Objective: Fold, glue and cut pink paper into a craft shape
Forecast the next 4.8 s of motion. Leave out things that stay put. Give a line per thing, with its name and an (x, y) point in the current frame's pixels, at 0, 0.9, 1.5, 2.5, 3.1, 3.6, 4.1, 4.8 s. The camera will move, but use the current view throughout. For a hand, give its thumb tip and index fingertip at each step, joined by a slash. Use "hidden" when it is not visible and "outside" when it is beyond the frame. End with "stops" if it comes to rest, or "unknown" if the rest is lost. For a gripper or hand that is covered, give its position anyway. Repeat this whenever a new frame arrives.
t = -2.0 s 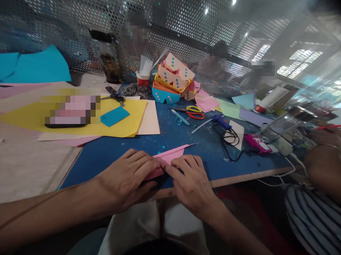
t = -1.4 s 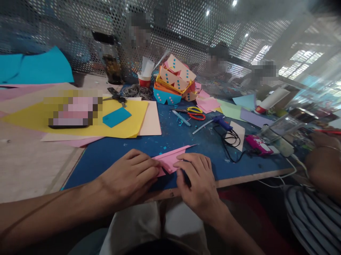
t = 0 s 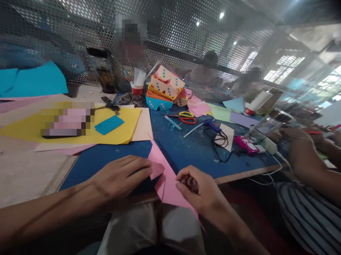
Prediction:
pink folded paper glasses: (165, 176) (158, 172) stops
left hand: (151, 182)/(153, 174) (149, 168)/(149, 168) (148, 166)/(149, 169) (150, 162)/(150, 165) stops
right hand: (178, 184)/(176, 182) (158, 166)/(158, 166) (159, 168)/(159, 168) stops

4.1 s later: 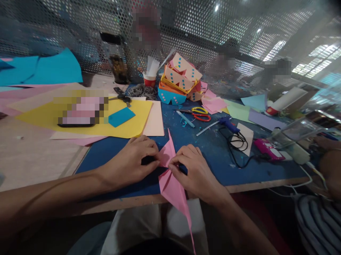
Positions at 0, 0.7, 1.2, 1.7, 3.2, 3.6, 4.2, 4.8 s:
left hand: (160, 161)/(159, 164) (160, 161)/(158, 164) (157, 162)/(155, 164) (157, 162)/(157, 162) (159, 161)/(159, 164) (159, 161)/(159, 164) (158, 163)/(163, 169) (153, 171)/(165, 171)
right hand: (171, 164)/(171, 168) (171, 165)/(171, 168) (171, 165)/(172, 169) (171, 165)/(172, 169) (163, 167)/(170, 167) (167, 164)/(171, 168) (170, 163)/(171, 166) (171, 160)/(166, 162)

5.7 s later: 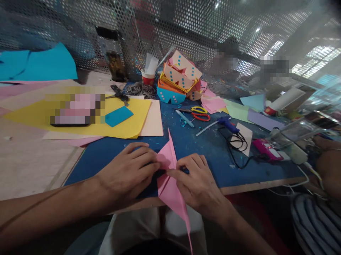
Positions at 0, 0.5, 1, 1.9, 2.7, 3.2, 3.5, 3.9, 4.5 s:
left hand: (154, 170)/(161, 170) (162, 164)/(160, 167) (162, 191)/(161, 172) (164, 192)/(161, 172) (161, 191)/(160, 174) (148, 181)/(163, 174) (161, 195)/(165, 175) (161, 195)/(165, 174) (145, 173)/(163, 172)
right hand: (179, 174)/(167, 173) (178, 174)/(167, 170) (178, 174)/(166, 169) (173, 171)/(165, 171) (174, 170)/(166, 170) (183, 173)/(172, 170) (180, 175)/(167, 170) (181, 174)/(169, 169) (179, 168)/(180, 170)

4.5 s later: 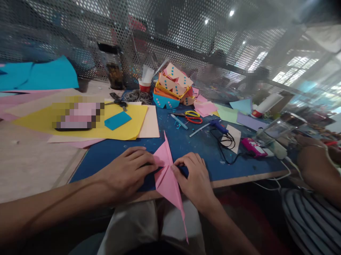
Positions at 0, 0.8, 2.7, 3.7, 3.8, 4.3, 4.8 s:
pink folded paper glasses: (166, 171) (172, 162) (163, 138) (154, 121) (152, 134) (150, 148) (150, 156)
left hand: (144, 170)/(160, 169) (154, 154)/(155, 146) (145, 145)/(140, 147) (145, 142)/(145, 140) (143, 141)/(146, 140) (140, 132)/(140, 137) (145, 136)/(132, 146)
right hand: (174, 166)/(176, 167) (180, 157)/(180, 159) (165, 129)/(160, 130) (168, 116)/(165, 116) (168, 117)/(165, 116) (166, 140)/(157, 145) (162, 145)/(157, 150)

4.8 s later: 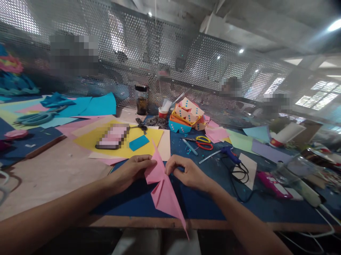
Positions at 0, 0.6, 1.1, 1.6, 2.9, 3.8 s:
pink folded paper glasses: (161, 180) (160, 175) (158, 171) (160, 171) (182, 161) (176, 166)
left hand: (159, 161)/(148, 168) (162, 155)/(154, 161) (161, 155)/(152, 157) unknown
right hand: (173, 170)/(168, 176) (169, 161)/(171, 160) (168, 177)/(171, 172) (171, 179)/(172, 173) (194, 174)/(188, 173) (187, 183)/(179, 177)

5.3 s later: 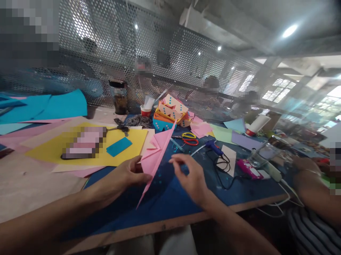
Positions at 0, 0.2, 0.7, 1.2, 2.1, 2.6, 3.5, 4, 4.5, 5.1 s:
pink folded paper glasses: hidden (157, 152) (157, 175) (157, 175) (157, 175) (157, 175) (155, 175) (153, 180) stops
light blue pen: (177, 145) (183, 148) (182, 144) (176, 146) (165, 168) (209, 155) (197, 170) (195, 174) stops
clear pen cap: (173, 141) (173, 141) (173, 142) (163, 146) (156, 167) (150, 160) (143, 149) stops
right hand: (175, 161)/(169, 156) (182, 148)/(182, 147) (186, 147)/(188, 148) (185, 145)/(185, 151) (167, 170)/(168, 175) (204, 157)/(199, 157) (189, 168)/(187, 168) (186, 171)/(187, 175) (185, 173)/(185, 175) (184, 174)/(184, 175)

